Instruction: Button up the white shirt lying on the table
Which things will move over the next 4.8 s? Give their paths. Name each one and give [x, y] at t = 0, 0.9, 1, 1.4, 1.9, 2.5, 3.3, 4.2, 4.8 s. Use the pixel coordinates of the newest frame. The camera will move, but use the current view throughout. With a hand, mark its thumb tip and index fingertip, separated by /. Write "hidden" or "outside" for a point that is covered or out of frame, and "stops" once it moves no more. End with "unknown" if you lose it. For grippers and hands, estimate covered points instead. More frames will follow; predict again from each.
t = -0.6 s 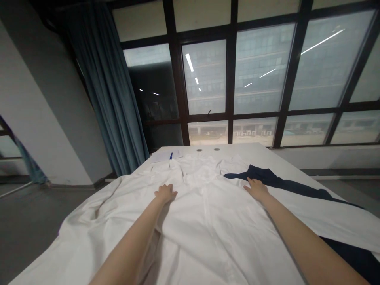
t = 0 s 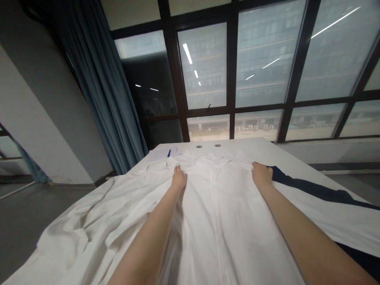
white button-up shirt: [218, 234] [217, 232] [216, 233] [220, 234] [220, 235] [221, 237] [220, 239] outside outside
left hand: [188, 175]/[185, 171] [206, 192]/[209, 187] [206, 184]/[209, 181] [215, 183]/[214, 177] [212, 182]/[215, 183] [213, 183]/[216, 184] [213, 185]/[216, 185] [219, 231]/[224, 226] [220, 227]/[225, 222]
right hand: [256, 167]/[254, 165] [215, 179]/[215, 183] [218, 178]/[217, 181] [216, 179]/[217, 183] [215, 180]/[214, 180] [217, 181]/[216, 183] [214, 182]/[215, 186] [224, 224]/[224, 233] [228, 223]/[227, 222]

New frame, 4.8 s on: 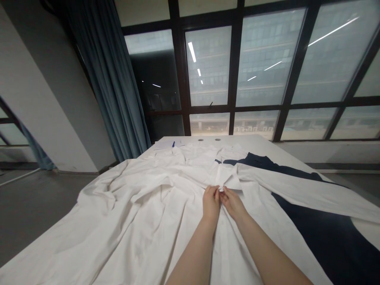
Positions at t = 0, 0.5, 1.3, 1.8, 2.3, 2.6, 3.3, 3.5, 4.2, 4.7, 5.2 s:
white button-up shirt: [224, 235] [223, 234] [222, 235] [220, 222] [219, 217] [219, 220] [222, 229] stops
left hand: [218, 190]/[221, 187] [221, 189]/[221, 188] [208, 185]/[201, 176] [209, 180]/[209, 170] [209, 181]/[211, 174] [216, 178]/[215, 176] [218, 191]/[220, 191] [218, 190]/[220, 190] [218, 191]/[221, 190] [224, 193]/[224, 191] [222, 190]/[223, 186]
right hand: [223, 187]/[223, 188] [221, 188]/[219, 187] [230, 182]/[233, 178] [226, 165]/[228, 160] [218, 181]/[215, 178] [224, 180]/[220, 180] [224, 190]/[221, 190] [222, 190]/[220, 189] [225, 190]/[224, 191] [224, 187]/[225, 192] [225, 188]/[227, 190]

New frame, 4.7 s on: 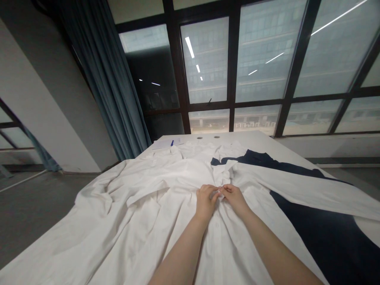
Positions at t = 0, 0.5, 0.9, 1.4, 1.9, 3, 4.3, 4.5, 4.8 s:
white button-up shirt: [218, 232] [218, 232] [217, 232] [217, 232] [214, 234] [219, 241] [215, 241] [213, 246] [212, 254]
left hand: [220, 193]/[220, 190] [218, 190]/[219, 185] [218, 190]/[220, 187] [193, 180]/[192, 180] [200, 194]/[203, 192] [216, 212]/[220, 214] [192, 199]/[192, 198] [195, 201]/[195, 199] [192, 204]/[192, 203]
right hand: [219, 187]/[221, 192] [221, 188]/[223, 189] [221, 189]/[227, 189] [235, 183]/[237, 183] [211, 197]/[212, 195] [221, 214]/[224, 215] [239, 203]/[242, 207] [211, 224]/[221, 231] [216, 235]/[215, 233]

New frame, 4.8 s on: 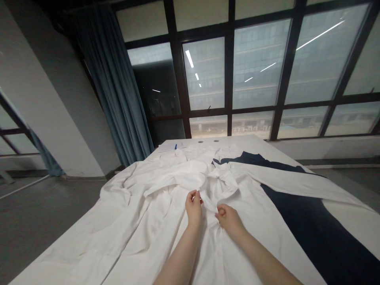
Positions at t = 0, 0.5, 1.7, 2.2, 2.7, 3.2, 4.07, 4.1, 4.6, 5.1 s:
white button-up shirt: [215, 226] [221, 227] [222, 224] [223, 224] [222, 224] [218, 225] [224, 238] [224, 239] [225, 235] [226, 235]
left hand: [199, 191]/[199, 192] [223, 217]/[219, 216] [221, 212]/[224, 209] [222, 213]/[224, 209] [220, 211]/[223, 212] [200, 204]/[199, 207] [228, 272]/[229, 267] [227, 272]/[229, 268] [225, 267]/[228, 273] [226, 267]/[230, 274]
right hand: [217, 215]/[217, 213] [221, 214]/[220, 215] [222, 210]/[221, 212] [222, 211]/[222, 215] [221, 211]/[222, 215] [235, 206]/[238, 215] [231, 271]/[228, 275] [231, 271]/[229, 274] [230, 270]/[226, 262] [233, 268]/[229, 268]

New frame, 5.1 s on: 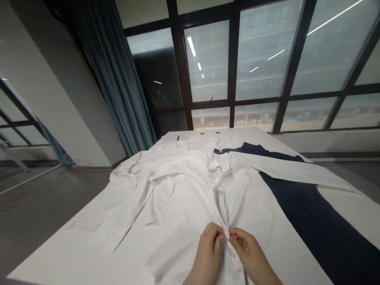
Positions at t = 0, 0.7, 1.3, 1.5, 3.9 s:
white button-up shirt: [223, 211] [225, 212] [225, 212] [226, 212] [214, 209]
left hand: [222, 236]/[225, 240] [227, 241]/[227, 241] [224, 237]/[227, 237] [223, 234]/[228, 236] [133, 212]/[133, 200]
right hand: [228, 236]/[225, 237] [230, 233]/[226, 239] [228, 237]/[226, 235] [229, 235]/[226, 233] [287, 185]/[285, 184]

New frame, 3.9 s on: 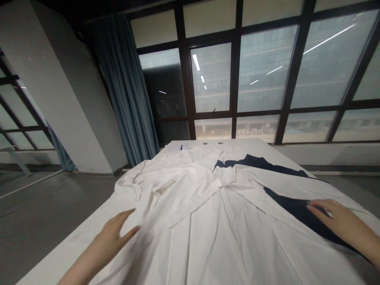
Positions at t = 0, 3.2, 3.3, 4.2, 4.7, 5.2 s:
white button-up shirt: [220, 226] [232, 223] [231, 225] [219, 216] [219, 214] [219, 210]
left hand: [140, 226]/[140, 213] outside/[249, 273] unknown
right hand: [293, 203]/[291, 201] [307, 213]/[301, 211] [291, 224]/[282, 214] [283, 257]/[283, 235] [286, 231]/[282, 236] [288, 223]/[295, 229]

